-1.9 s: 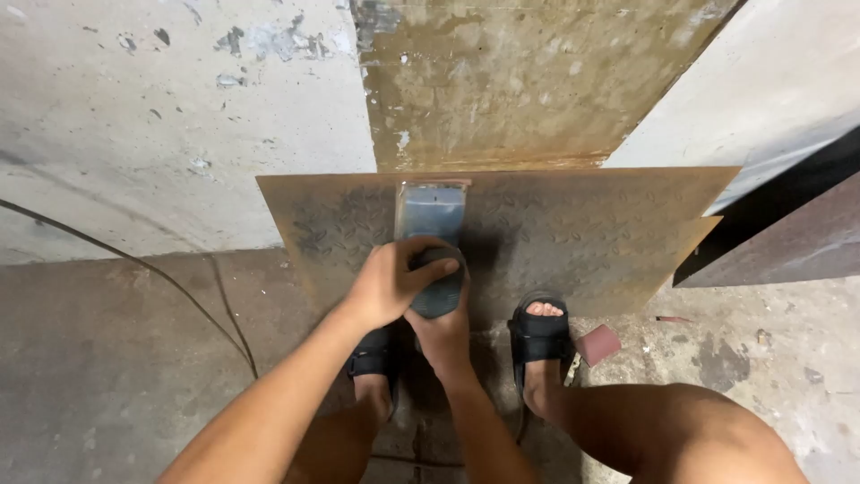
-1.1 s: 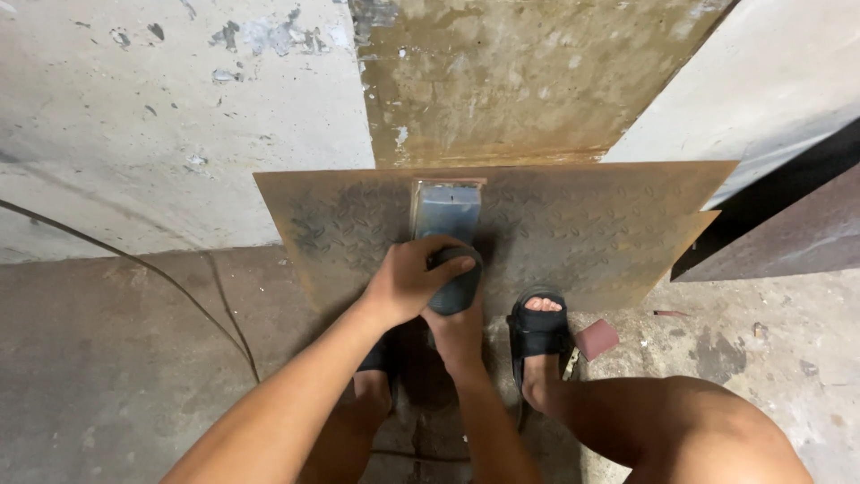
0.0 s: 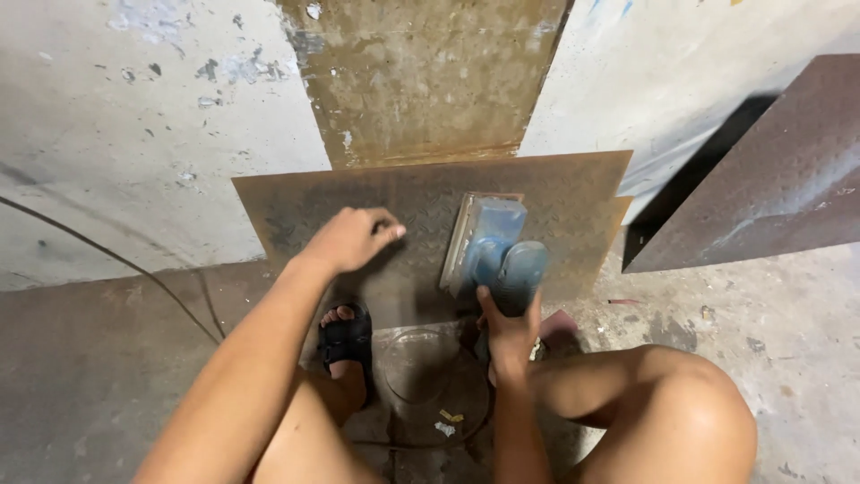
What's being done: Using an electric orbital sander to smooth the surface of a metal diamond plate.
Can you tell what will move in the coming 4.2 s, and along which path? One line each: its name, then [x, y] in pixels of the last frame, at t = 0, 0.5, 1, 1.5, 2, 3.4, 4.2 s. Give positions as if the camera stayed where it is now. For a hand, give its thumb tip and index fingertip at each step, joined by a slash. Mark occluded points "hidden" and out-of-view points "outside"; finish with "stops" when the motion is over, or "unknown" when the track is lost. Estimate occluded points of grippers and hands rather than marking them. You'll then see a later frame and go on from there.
blue electric orbital sander: [493, 253] [525, 264] [518, 274] [491, 271] [489, 280] [503, 275] [500, 276]
left hand: [402, 232]/[396, 232] [420, 294]/[402, 286] [437, 250]/[425, 256] [435, 190]/[470, 231] [459, 171]/[490, 196] [481, 227]/[458, 206] [407, 155]/[392, 150]
right hand: [480, 283]/[508, 279] [513, 292]/[544, 286] [537, 307]/[552, 291] [509, 302]/[527, 279] [494, 315]/[513, 291] [540, 314]/[485, 303] [536, 307]/[505, 303]

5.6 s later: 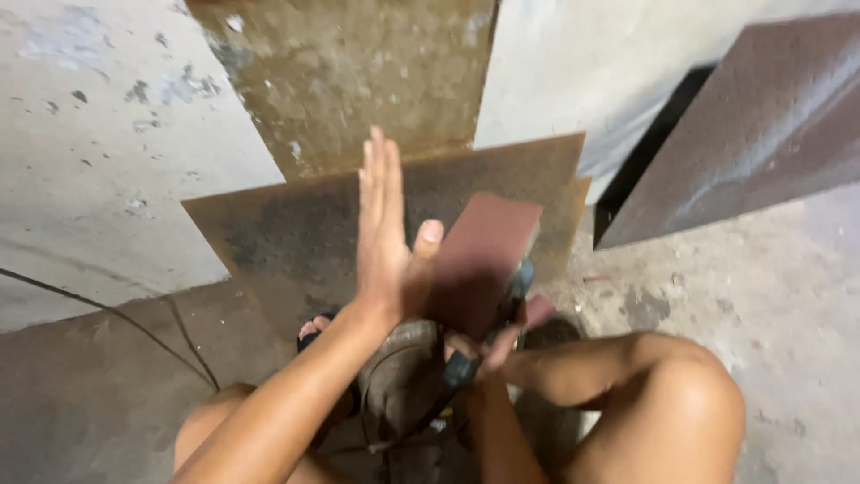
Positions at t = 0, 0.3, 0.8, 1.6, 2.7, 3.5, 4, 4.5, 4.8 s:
blue electric orbital sander: [489, 272] [491, 262] [472, 266] [452, 262] [471, 266] [462, 267] [450, 255] [386, 253] [372, 244]
left hand: [439, 229]/[392, 143] [489, 271]/[441, 179] [455, 271]/[439, 219] [460, 303]/[460, 311] [481, 321]/[491, 313] [471, 322]/[484, 325] [451, 311]/[453, 303] [408, 289]/[386, 285] [384, 282]/[370, 278]
right hand: [515, 331]/[471, 340] [526, 322]/[482, 342] [499, 295]/[460, 304] [499, 285]/[489, 281] [518, 299]/[502, 295] [479, 305]/[496, 286] [448, 295]/[493, 267] [380, 312]/[428, 263] [364, 301]/[401, 250]

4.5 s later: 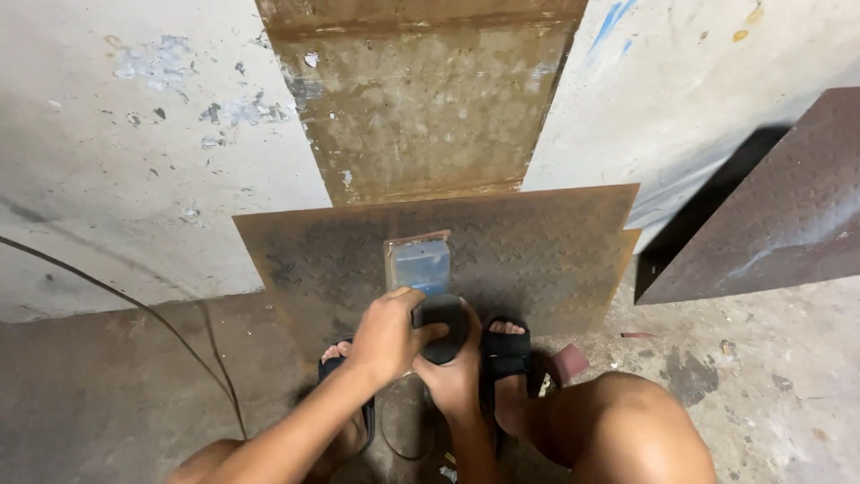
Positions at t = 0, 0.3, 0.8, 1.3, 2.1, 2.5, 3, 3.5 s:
blue electric orbital sander: [425, 289] [412, 278] [413, 255] [419, 249] [395, 248] [383, 247] [367, 251] [387, 245]
left hand: [444, 330]/[422, 322] [420, 319]/[406, 313] [418, 297]/[402, 283] [425, 288]/[412, 274] [404, 270]/[393, 267] [389, 268]/[382, 267] [371, 271]/[362, 266] [397, 263]/[382, 267]
right hand: [411, 348]/[466, 304] [397, 335]/[439, 287] [394, 304]/[438, 269] [395, 297]/[439, 256] [370, 300]/[416, 255] [357, 303]/[405, 254] [347, 310]/[386, 258] [370, 300]/[405, 249]

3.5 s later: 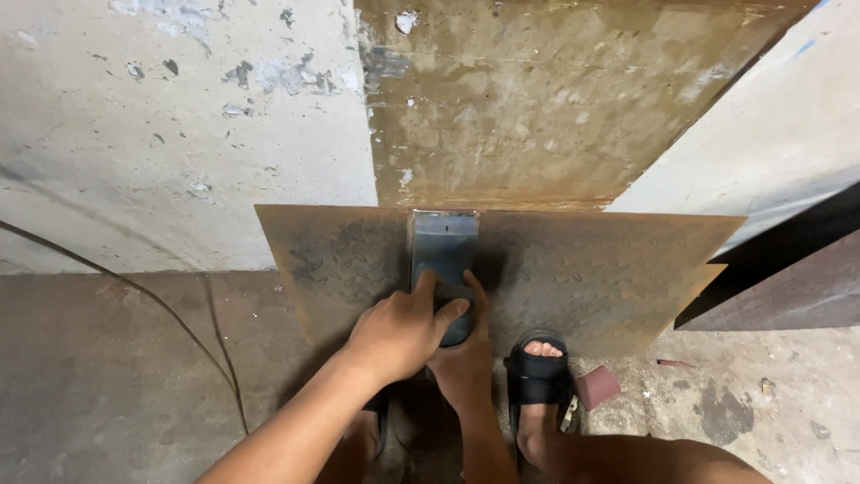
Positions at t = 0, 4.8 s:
blue electric orbital sander: [445, 269] [479, 287]
right hand: [416, 332]/[464, 273] [451, 337]/[495, 304]

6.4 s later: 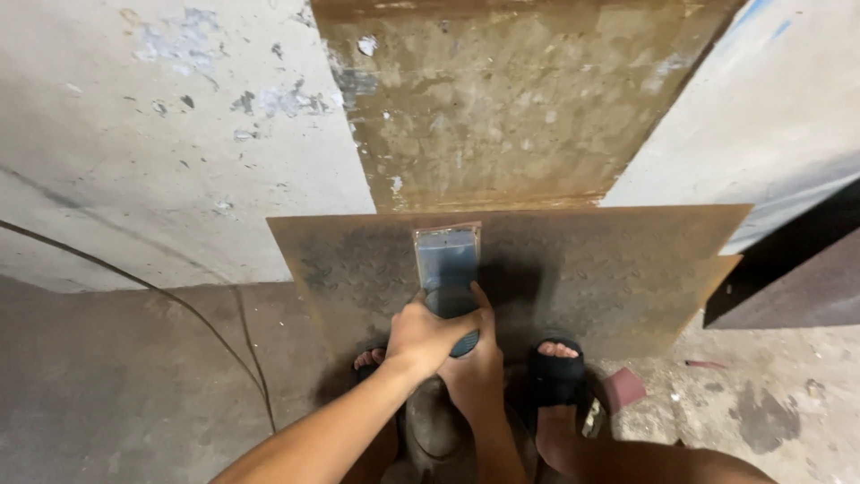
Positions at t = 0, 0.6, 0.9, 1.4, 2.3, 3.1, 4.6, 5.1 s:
blue electric orbital sander: [449, 282] [396, 289] [360, 295] [337, 294] [334, 289] [332, 282] stops
left hand: [483, 311]/[451, 310] [414, 314]/[371, 290] [371, 307]/[324, 307] [311, 288]/[282, 325] [277, 284]/[284, 339] [291, 281]/[283, 331] [288, 278]/[286, 318] [295, 277]/[292, 316]
right hand: [425, 341]/[474, 284] [380, 358]/[392, 351] [349, 365]/[365, 344] [341, 374]/[366, 338] [363, 347]/[376, 313] [368, 343]/[370, 306] [357, 342]/[361, 303] [359, 345]/[366, 301]

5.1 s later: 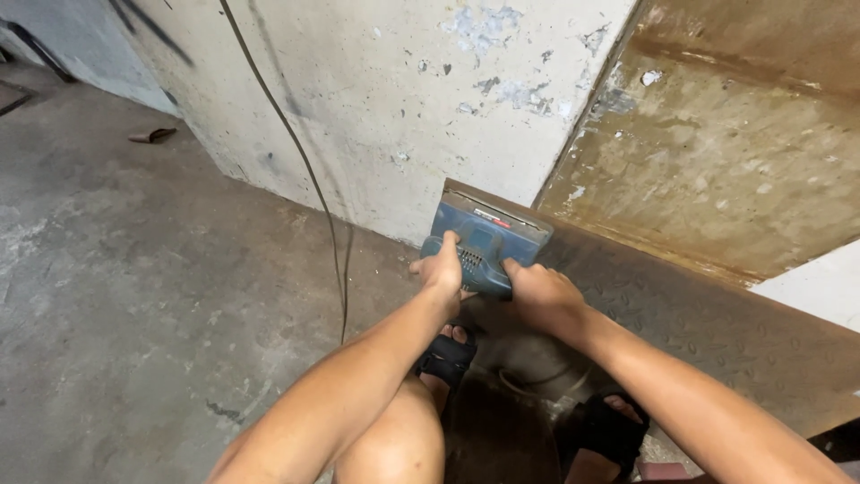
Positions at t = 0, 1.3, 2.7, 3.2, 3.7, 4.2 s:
blue electric orbital sander: [486, 245] [512, 260] [570, 282] [587, 293] [596, 294] [572, 285]
left hand: [462, 232]/[432, 263] [487, 246]/[457, 274] [541, 266]/[508, 290] [562, 275]/[526, 297] [567, 275]/[530, 297] [543, 267]/[510, 289]
right hand: [492, 306]/[503, 277] [522, 323]/[533, 293] [575, 347]/[590, 322] [597, 358]/[609, 333] [605, 358]/[613, 337] [580, 344]/[591, 329]

